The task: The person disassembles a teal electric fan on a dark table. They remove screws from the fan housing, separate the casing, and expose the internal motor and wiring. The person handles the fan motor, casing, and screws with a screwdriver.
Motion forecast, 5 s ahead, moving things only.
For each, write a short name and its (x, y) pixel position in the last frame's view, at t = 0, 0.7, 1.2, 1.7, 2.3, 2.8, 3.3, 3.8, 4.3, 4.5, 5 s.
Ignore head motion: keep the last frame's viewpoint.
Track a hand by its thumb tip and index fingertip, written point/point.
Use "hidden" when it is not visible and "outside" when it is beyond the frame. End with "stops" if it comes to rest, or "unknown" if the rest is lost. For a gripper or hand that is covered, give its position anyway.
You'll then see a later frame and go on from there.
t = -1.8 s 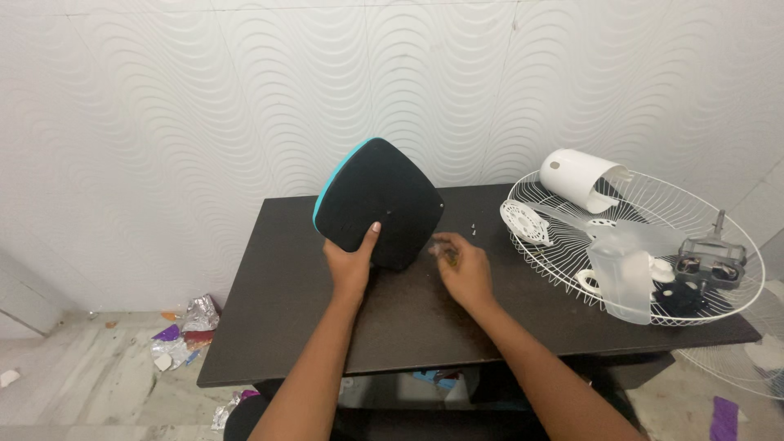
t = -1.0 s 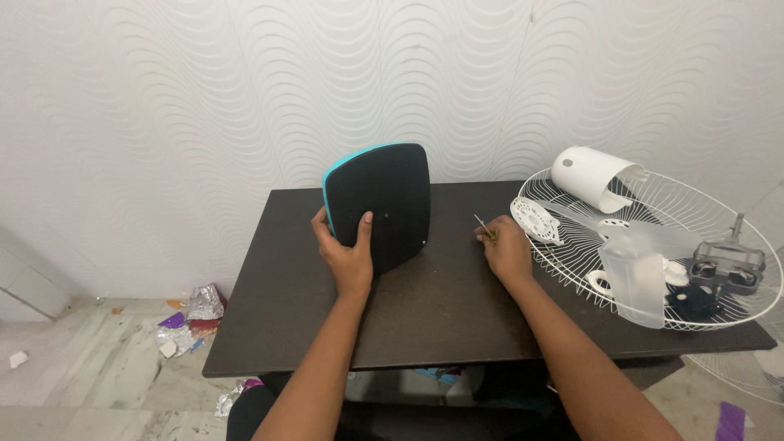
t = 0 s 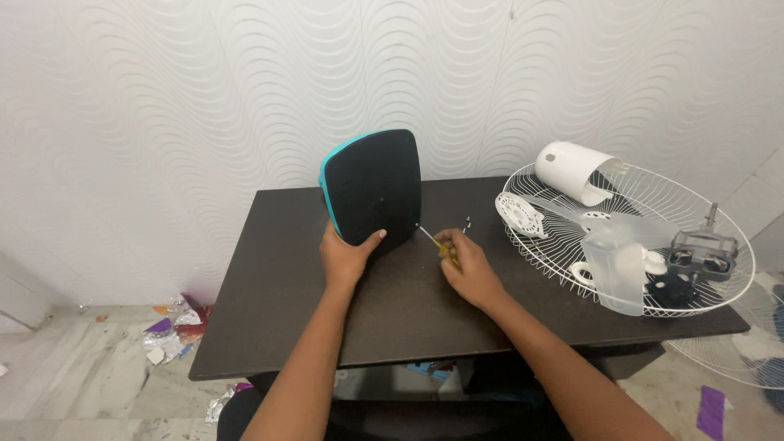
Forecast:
teal fan base housing: (361, 189) (369, 194) (372, 195) stops
black base cover plate: (374, 195) (383, 200) stops
small silver screw: (418, 224) (420, 236) stops
right hand: (446, 257)/(442, 242) (443, 248)/(441, 243) (440, 248)/(450, 263) (436, 256)/(442, 246) (437, 254)/(450, 260) (439, 254)/(446, 254) (438, 258)/(441, 248) (439, 257)/(447, 250) (439, 254)/(449, 256) (440, 257)/(445, 248) (439, 254)/(450, 260)

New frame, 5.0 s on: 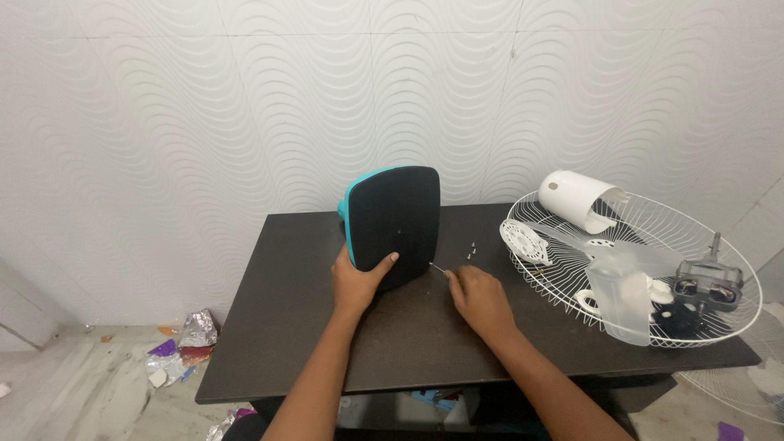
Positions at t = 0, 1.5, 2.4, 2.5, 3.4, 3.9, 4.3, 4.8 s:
teal fan base housing: (381, 223) (402, 231) (404, 231) (404, 231) (381, 222) (380, 221) (381, 221) (388, 230)
black base cover plate: (396, 228) (412, 237) (413, 237) (414, 236) (397, 227) (396, 225) (402, 228) (409, 239)
yellow-handled screwdriver: (445, 272) (447, 283) (445, 289) (445, 288) (480, 252) (480, 250) (482, 234) (451, 204)
small silver screw: (431, 263) hidden hidden hidden (473, 257) (474, 258) hidden hidden
left hand: (396, 257)/(372, 242) (406, 263)/(387, 247) (407, 264)/(390, 250) (407, 263)/(390, 249) (397, 254)/(372, 242) stops
right hand: (447, 276)/(458, 283) (443, 286)/(455, 283) (447, 295)/(448, 281) (446, 294)/(448, 283) (477, 257)/(479, 254) (476, 258)/(481, 250) (463, 230)/(467, 217) (429, 216)/(435, 195)

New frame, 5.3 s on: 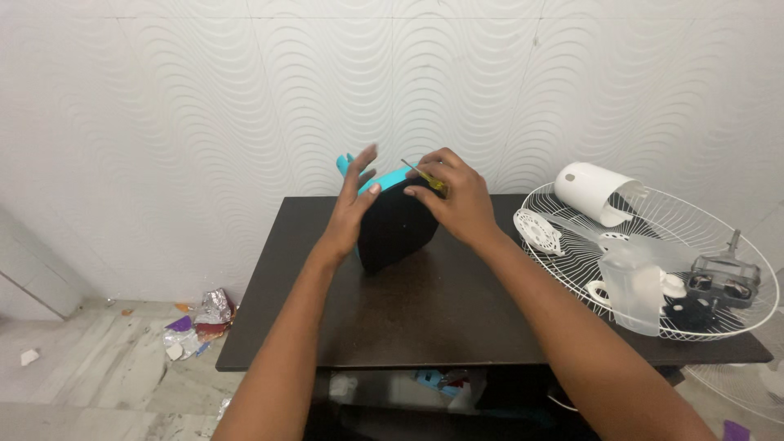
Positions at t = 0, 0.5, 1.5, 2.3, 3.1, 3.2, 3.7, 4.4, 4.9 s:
teal fan base housing: (387, 208) (380, 207) (352, 202) (336, 203) stops
black base cover plate: (399, 227) (393, 220) (429, 289) stops
yellow-handled screwdriver: (428, 176) (409, 171) (454, 325) (495, 239) (477, 258) (479, 257) (498, 238) (457, 263) (489, 243)
white cylindrical capacitor: hidden hidden (357, 197) (342, 199) stops
small silver screw: hidden hidden (488, 247) (484, 249) (452, 266) (453, 264) hidden hidden (437, 275)
small silver screw: (481, 246) (481, 246) (481, 246) hidden hidden hidden (487, 244) (433, 268) (430, 268)
left hand: (375, 185)/(379, 155) (374, 179)/(394, 163) (332, 218)/(315, 201) (327, 223)/(290, 208) (452, 276)/(446, 263) (458, 270)/(451, 261) (422, 259)/(424, 253) (425, 270)/(428, 265) (426, 273)/(426, 267)
right hand: (405, 193)/(413, 175) (380, 200)/(400, 167) (454, 332)/(451, 315) (481, 252)/(492, 249) (454, 269)/(454, 264) (456, 267)/(455, 264) (483, 245)/(489, 237) (438, 275)/(438, 263) (472, 242)/(473, 236)

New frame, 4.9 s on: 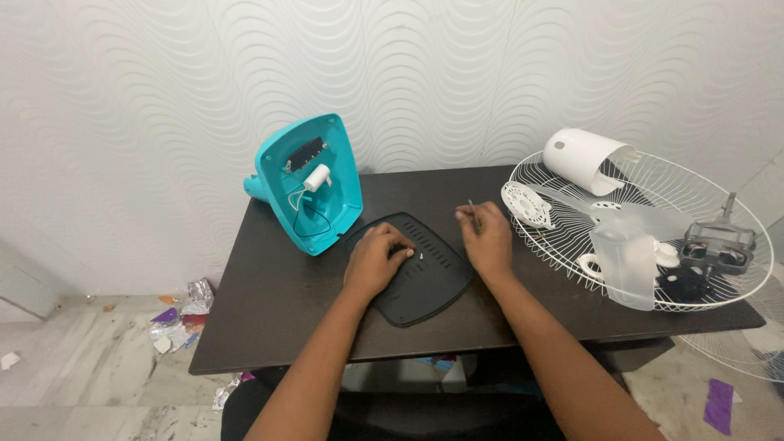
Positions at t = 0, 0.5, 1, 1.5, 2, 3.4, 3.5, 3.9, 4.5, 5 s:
teal fan base housing: (309, 184) (309, 184) (309, 184) (309, 184) (309, 184) (309, 184) (312, 174) (322, 178) (370, 201) (359, 221)
black base cover plate: (409, 268) (409, 268) (409, 268) (409, 268) (409, 268) (464, 219) (467, 220) (469, 223) (477, 220) (477, 220)
yellow-handled screwdriver: (475, 218) (473, 209) (442, 247) (475, 209) (472, 204) (494, 255) (492, 254) (497, 250) (484, 249) (427, 250)
white cylindrical capacitor: (317, 178) (317, 178) (317, 178) (317, 178) (317, 178) (317, 178) (318, 174) (328, 173) (374, 201) (369, 225)
small silver screw: (472, 217) (470, 218) (426, 246) (427, 245) (427, 245) hidden hidden hidden hidden hidden
left hand: (411, 254)/(411, 248) (402, 244)/(408, 228) (409, 254)/(411, 239) (409, 255)/(410, 241) (409, 255)/(411, 241) (342, 213)/(314, 191) (330, 213)/(278, 194) (323, 230)/(294, 207) (309, 225)/(299, 211) (331, 226)/(299, 216)
right hand: (458, 218)/(458, 212) (466, 215)/(468, 214) (435, 254)/(425, 248) (476, 217)/(474, 204) (467, 213)/(467, 211) (481, 261)/(490, 250) (483, 260)/(494, 251) (489, 261)/(510, 257) (471, 249)/(479, 231) (420, 252)/(431, 209)

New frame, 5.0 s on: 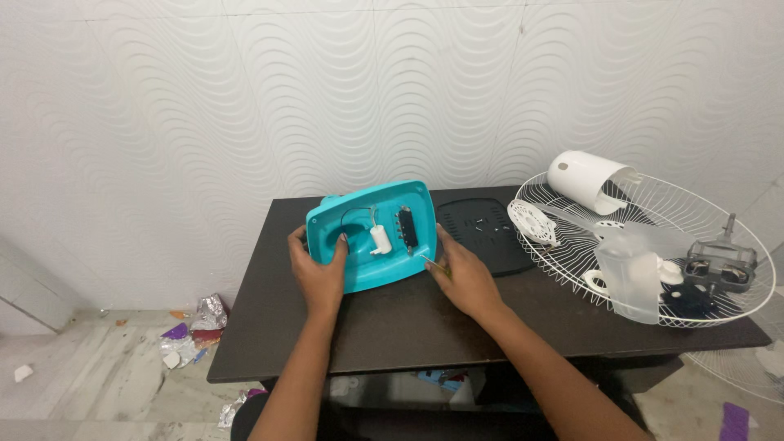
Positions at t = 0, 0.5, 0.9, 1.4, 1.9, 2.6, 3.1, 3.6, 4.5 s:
yellow-handled screwdriver: (436, 265) (432, 254) (446, 259) (437, 264) (439, 261) (425, 249) (429, 258) (407, 261) (400, 260)
left hand: (343, 239)/(313, 229) (342, 246)/(331, 220) (408, 263)/(408, 221) (400, 245)/(401, 222) (393, 245)/(403, 230) (392, 250)/(409, 233) (380, 244)/(389, 218) (388, 250)/(379, 222) (385, 253)/(379, 223)
right hand: (429, 266)/(440, 224) (433, 265)/(428, 249) (434, 258)/(433, 248) (431, 264)/(432, 255) (432, 261)/(432, 251) (422, 253)/(427, 249) (424, 258)/(427, 250) (400, 262)/(403, 253) (390, 257)/(394, 250)

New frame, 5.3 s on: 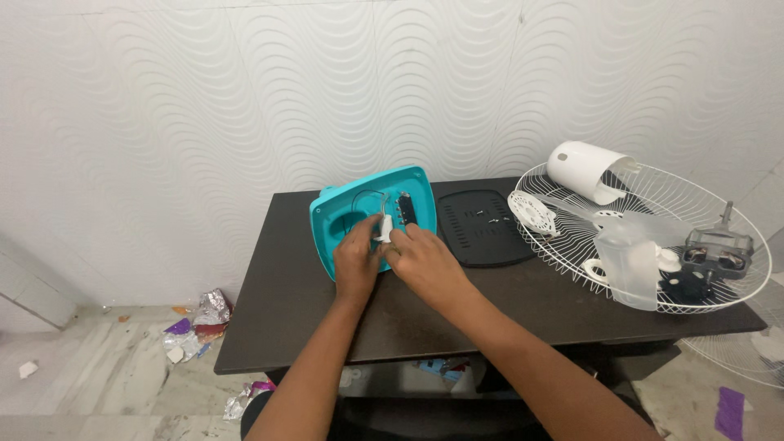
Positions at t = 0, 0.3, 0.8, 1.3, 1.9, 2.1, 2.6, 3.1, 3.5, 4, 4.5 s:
yellow-handled screwdriver: (390, 246) (387, 245) (391, 245) (389, 244) (390, 246) (390, 247) (401, 250) (412, 254) (413, 254) (413, 255) (398, 253)
white cylindrical capacitor: (386, 228) (385, 229) (384, 227) (388, 227) (387, 226) (389, 229) (393, 229) (395, 232) (396, 233) stops
left hand: (384, 245)/(377, 215) (384, 245)/(378, 215) (384, 244)/(378, 215) (382, 245)/(379, 215) (389, 245)/(380, 216) (386, 246)/(380, 216) (389, 247)/(385, 217) (382, 248)/(378, 224) (351, 237)/(320, 222) (360, 246)/(338, 245) (361, 248)/(340, 248)
right hand: (395, 259)/(389, 250) (384, 250)/(404, 257) (397, 256)/(393, 249) (383, 251)/(400, 256) (393, 252)/(392, 245) (387, 252)/(404, 251) (395, 257)/(393, 250) (409, 260)/(405, 247) (407, 255)/(405, 246) (410, 257)/(407, 249) (399, 255)/(414, 267)

